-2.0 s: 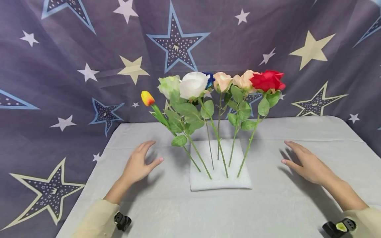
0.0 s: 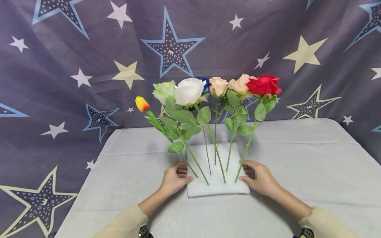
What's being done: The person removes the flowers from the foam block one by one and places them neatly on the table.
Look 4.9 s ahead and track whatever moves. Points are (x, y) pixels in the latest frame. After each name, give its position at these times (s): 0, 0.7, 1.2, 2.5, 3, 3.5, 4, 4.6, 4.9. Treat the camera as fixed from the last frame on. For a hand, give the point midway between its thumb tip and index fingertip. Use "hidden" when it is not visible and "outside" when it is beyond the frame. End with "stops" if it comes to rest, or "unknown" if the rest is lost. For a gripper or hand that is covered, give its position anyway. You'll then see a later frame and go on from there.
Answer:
white foam block with flowers: (217, 171) (218, 171) (215, 170) (192, 171) (186, 170) (182, 171) (177, 170) stops
red rose: (260, 116) (257, 116) (249, 115) (228, 118) (220, 118) (215, 119) (209, 119) stops
white rose: (205, 120) (203, 121) (195, 122) (172, 122) (163, 123) (158, 124) (151, 124) stops
left hand: (187, 171) (186, 170) (183, 171) (162, 171) (155, 169) (152, 170) (147, 169) stops
right hand: (236, 170) (236, 170) (233, 169) (213, 169) (207, 170) (203, 170) (199, 169) (199, 167) (201, 167)

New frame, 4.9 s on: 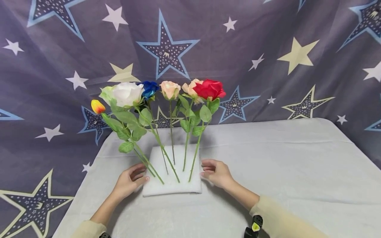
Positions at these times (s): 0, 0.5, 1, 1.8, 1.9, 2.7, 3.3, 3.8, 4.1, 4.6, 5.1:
left hand: (144, 170) (146, 170) (151, 171) stops
right hand: (198, 168) (207, 168) (209, 168) (202, 159) (202, 157) (202, 149) (200, 146) (196, 147) (193, 148) (189, 147) (187, 146)

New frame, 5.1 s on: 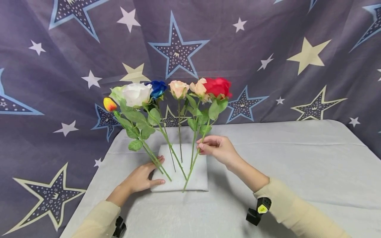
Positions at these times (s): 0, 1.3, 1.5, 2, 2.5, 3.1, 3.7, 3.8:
red rose: (212, 117) (225, 131) (228, 132) (234, 137) (243, 140) (258, 145) (276, 146) (276, 146)
right hand: (194, 144) (216, 155) (220, 155) (231, 156) (240, 157) (254, 159) (274, 155) (275, 155)

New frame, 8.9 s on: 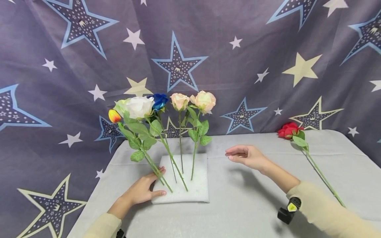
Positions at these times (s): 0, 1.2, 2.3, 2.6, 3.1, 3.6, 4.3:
white rose: (158, 134) (158, 134) (158, 134) (157, 134) (164, 135) (169, 134) (175, 133)
right hand: (224, 155) (192, 167) (175, 169) (173, 166) (175, 167) (176, 166) (178, 163)

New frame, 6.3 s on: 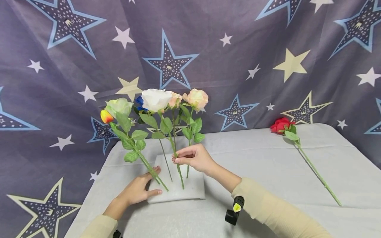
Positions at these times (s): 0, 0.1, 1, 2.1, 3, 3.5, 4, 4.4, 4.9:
white rose: (168, 130) (168, 130) (173, 124) (208, 121) (229, 122) (238, 126) (247, 130) (254, 134) (263, 136)
right hand: (171, 158) (171, 158) (174, 154) (206, 148) (226, 146) (234, 148) (243, 149) (254, 152) (264, 154)

